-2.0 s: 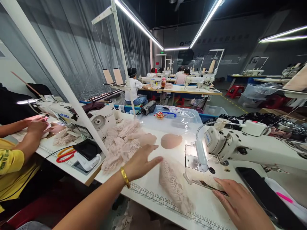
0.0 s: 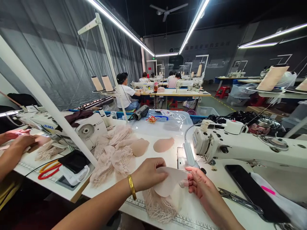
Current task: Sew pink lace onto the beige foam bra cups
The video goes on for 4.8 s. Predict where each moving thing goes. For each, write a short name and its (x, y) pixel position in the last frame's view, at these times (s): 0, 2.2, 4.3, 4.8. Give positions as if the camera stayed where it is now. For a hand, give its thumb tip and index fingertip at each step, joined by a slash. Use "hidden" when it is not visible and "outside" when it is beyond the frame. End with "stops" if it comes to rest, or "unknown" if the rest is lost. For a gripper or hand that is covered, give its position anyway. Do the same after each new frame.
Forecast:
beige foam bra cup: (169, 181) (188, 171) (174, 191) (178, 188)
pink lace piece: (162, 203) (188, 174) (169, 187) (171, 184)
left hand: (164, 175)/(162, 175) (185, 169)/(182, 171) (170, 177)/(176, 175) (175, 173)/(178, 173)
right hand: (193, 169)/(185, 169) (199, 176)/(195, 178) unknown

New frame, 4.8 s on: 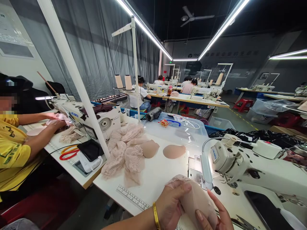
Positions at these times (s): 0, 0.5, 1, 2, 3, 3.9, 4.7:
beige foam bra cup: (198, 203) (211, 215) (207, 203) (207, 195) (205, 188) (202, 188) (201, 190)
pink lace piece: (185, 195) (213, 222) (211, 217) (211, 211) (209, 201) (204, 192) (213, 193)
left hand: (191, 185)/(192, 185) (198, 227)/(196, 229) (193, 207)/(200, 211) (195, 196)/(195, 197) (188, 183)/(191, 182) (189, 181)/(192, 181) (192, 191)/(197, 190)

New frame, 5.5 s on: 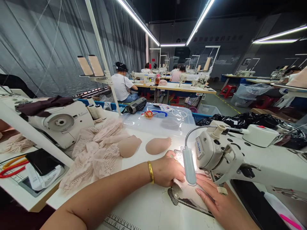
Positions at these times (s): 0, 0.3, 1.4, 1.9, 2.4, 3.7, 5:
beige foam bra cup: (188, 187) (189, 187) (187, 181) (186, 174) (182, 166) (179, 156) (179, 156)
pink lace piece: (193, 189) (193, 189) (190, 183) (187, 176) (183, 168) (173, 153) (173, 153)
pink lace piece: (106, 160) (106, 160) (106, 160) (106, 160) (106, 160) (120, 200) (145, 214)
left hand: (175, 180)/(176, 183) (174, 179)/(176, 183) (175, 179)/(177, 181) (177, 185)/(175, 188) (177, 186)/(174, 190) (97, 190)/(106, 178) (144, 205)/(137, 192)
right hand: (198, 191)/(192, 177) (202, 191)/(196, 181) (205, 191)/(200, 185) unknown

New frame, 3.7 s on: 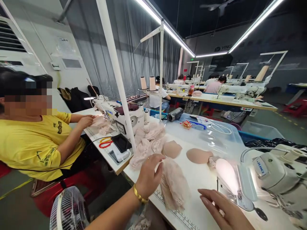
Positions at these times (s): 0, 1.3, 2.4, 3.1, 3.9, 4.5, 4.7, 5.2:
pink lace piece: (173, 183) (196, 202) (196, 194) (202, 217) (201, 187) (214, 201) (215, 202) (223, 205)
beige foam bra cup: (172, 149) (172, 149) (185, 154) (209, 206) (218, 202) (224, 204) (226, 204) (231, 206)
left hand: (163, 168)/(168, 162) (203, 189)/(192, 180) (187, 153)/(182, 158) outside/(231, 209) (216, 198)/(214, 196) (221, 199)/(220, 197) (222, 198)/(222, 197) (225, 200)/(222, 197)

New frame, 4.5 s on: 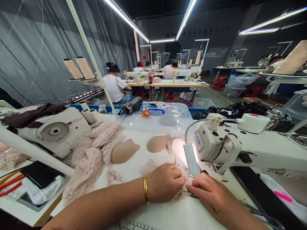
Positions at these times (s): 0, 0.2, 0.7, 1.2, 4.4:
pink lace piece: (175, 188) (175, 190) (182, 188) (185, 181) (193, 220)
beige foam bra cup: (182, 190) (184, 189) (188, 186) (191, 180) (200, 227)
left hand: (179, 186)/(178, 184) (179, 185)/(179, 184) (182, 185)/(179, 183) (185, 178)/(184, 175) outside
right hand: (198, 190)/(187, 190) (198, 193)/(189, 194) (199, 187)/(188, 181) (200, 182)/(196, 183) (202, 207)/(193, 201)

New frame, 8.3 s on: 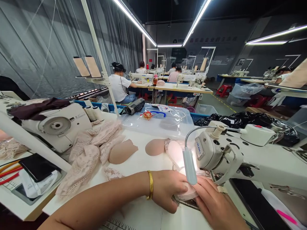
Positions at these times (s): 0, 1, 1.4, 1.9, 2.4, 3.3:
pink lace piece: (187, 194) (195, 195) (195, 194) (196, 194) (197, 192) (198, 193)
left hand: (177, 204)/(180, 198) (176, 185)/(179, 187) (178, 185)/(177, 189) (176, 182)/(176, 187) (177, 181)/(177, 187) (179, 181)/(177, 186)
right hand: (197, 195)/(189, 182) (211, 189)/(195, 178) (204, 192)/(192, 179) (205, 191)/(193, 177) (209, 189)/(198, 179) (210, 193)/(199, 186)

